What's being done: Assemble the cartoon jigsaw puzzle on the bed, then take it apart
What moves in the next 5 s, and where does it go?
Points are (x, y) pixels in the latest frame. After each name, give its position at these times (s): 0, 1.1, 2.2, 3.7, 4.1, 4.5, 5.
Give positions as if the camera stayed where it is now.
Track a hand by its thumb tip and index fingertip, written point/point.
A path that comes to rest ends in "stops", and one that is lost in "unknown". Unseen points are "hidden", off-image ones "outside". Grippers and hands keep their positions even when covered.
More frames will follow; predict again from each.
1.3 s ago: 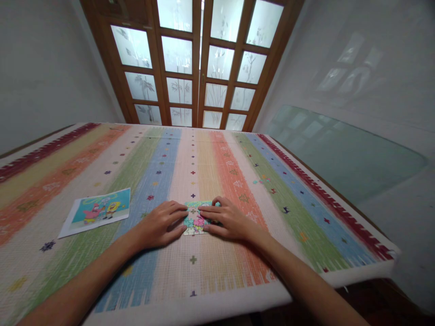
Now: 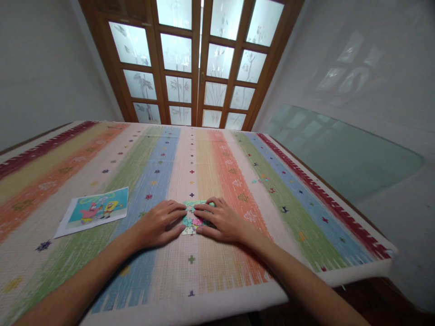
small jigsaw piece: (259, 181) (261, 181) (197, 210) hidden hidden hidden hidden
right hand: (196, 232)/(192, 217) (260, 182)/(259, 182) (206, 214)/(195, 210) (199, 238)/(192, 227) (198, 242)/(191, 228) (193, 242)/(189, 224) (192, 240)/(190, 224)

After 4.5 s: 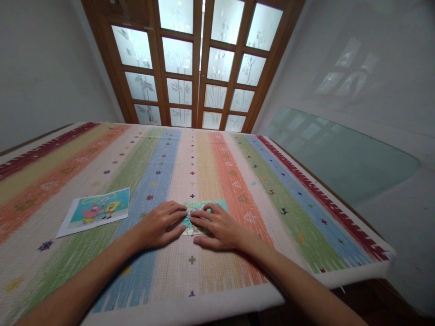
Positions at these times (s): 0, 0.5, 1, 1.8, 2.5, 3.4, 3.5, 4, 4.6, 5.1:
small jigsaw piece: (264, 178) (264, 178) (264, 178) (262, 182) (262, 185) (215, 208) (214, 210) (211, 208) (201, 214) (201, 215)
right hand: (194, 242)/(189, 224) (193, 241)/(190, 225) (199, 225)/(194, 211) unknown

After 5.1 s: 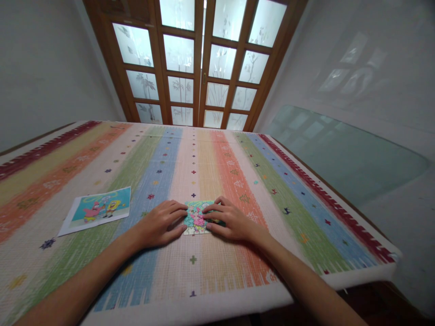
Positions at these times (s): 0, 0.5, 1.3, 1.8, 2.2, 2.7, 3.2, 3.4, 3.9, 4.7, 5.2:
turquoise jigsaw piece: (256, 182) (256, 182) (256, 182) (256, 183) (256, 183) (256, 183) (255, 183) (248, 183) (212, 206) (201, 210) hidden
right hand: (206, 227)/(200, 222) (201, 234)/(196, 225) (198, 240)/(192, 223) (241, 185)/(239, 182) (254, 184)/(253, 183) (254, 183)/(254, 182) (254, 184)/(254, 182) (248, 185)/(247, 183) (212, 208)/(212, 206) (205, 223)/(198, 215) (195, 226)/(190, 215)

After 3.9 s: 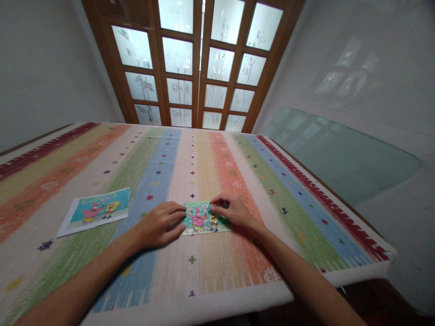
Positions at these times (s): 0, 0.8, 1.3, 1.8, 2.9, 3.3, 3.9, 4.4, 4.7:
cartoon jigsaw puzzle: (205, 217) (205, 217) (205, 217) (205, 217) (205, 216) (201, 209) (196, 206) stops
turquoise jigsaw piece: (210, 206) (199, 210) hidden hidden hidden hidden hidden hidden hidden
left hand: (184, 225)/(190, 219) (184, 225)/(189, 219) (184, 224)/(189, 219) (184, 224)/(189, 219) (183, 224)/(188, 219) (179, 217)/(184, 212) (177, 208)/(181, 197) (177, 211)/(179, 196) (180, 212)/(181, 197)
right hand: (211, 208)/(210, 206) (203, 223)/(197, 216) (194, 226)/(189, 215) (192, 227)/(189, 216) (219, 231)/(211, 205) (213, 220)/(208, 200) (209, 216)/(205, 197) (217, 219)/(211, 198) (214, 214)/(208, 200)

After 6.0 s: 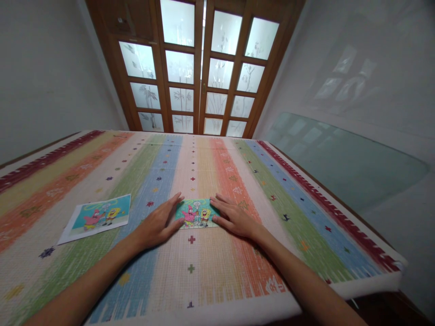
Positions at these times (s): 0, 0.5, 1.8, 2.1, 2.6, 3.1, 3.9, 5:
cartoon reference picture sheet: (97, 217) (97, 217) (97, 217) (97, 217) (97, 217) (102, 217) (191, 186) (199, 188)
left hand: (182, 220)/(181, 194) (181, 223)/(177, 190) (183, 225)/(181, 194) (184, 225)/(182, 195) (128, 194)/(121, 183) (95, 228)/(100, 218) (184, 195)/(189, 191) (186, 197)/(193, 191)
right hand: (213, 220)/(207, 203) (213, 223)/(211, 200) (215, 227)/(213, 201) (216, 226)/(213, 200) (229, 200)/(223, 194) (225, 205)/(220, 201) (218, 218)/(214, 208) (221, 216)/(216, 207)

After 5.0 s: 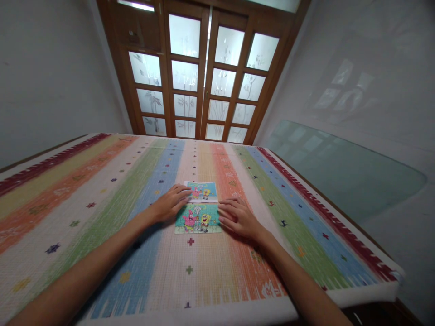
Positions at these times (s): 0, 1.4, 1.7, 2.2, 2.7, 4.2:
left hand: (187, 200)/(194, 195) (179, 230)/(183, 213) (178, 229)/(184, 217) (178, 229)/(184, 217) (179, 228)/(186, 216) (179, 228)/(186, 206)
right hand: (220, 219)/(215, 211) (216, 231)/(214, 212) (218, 230)/(214, 217) (218, 229)/(214, 218) (214, 230)/(209, 217) (212, 230)/(205, 217)

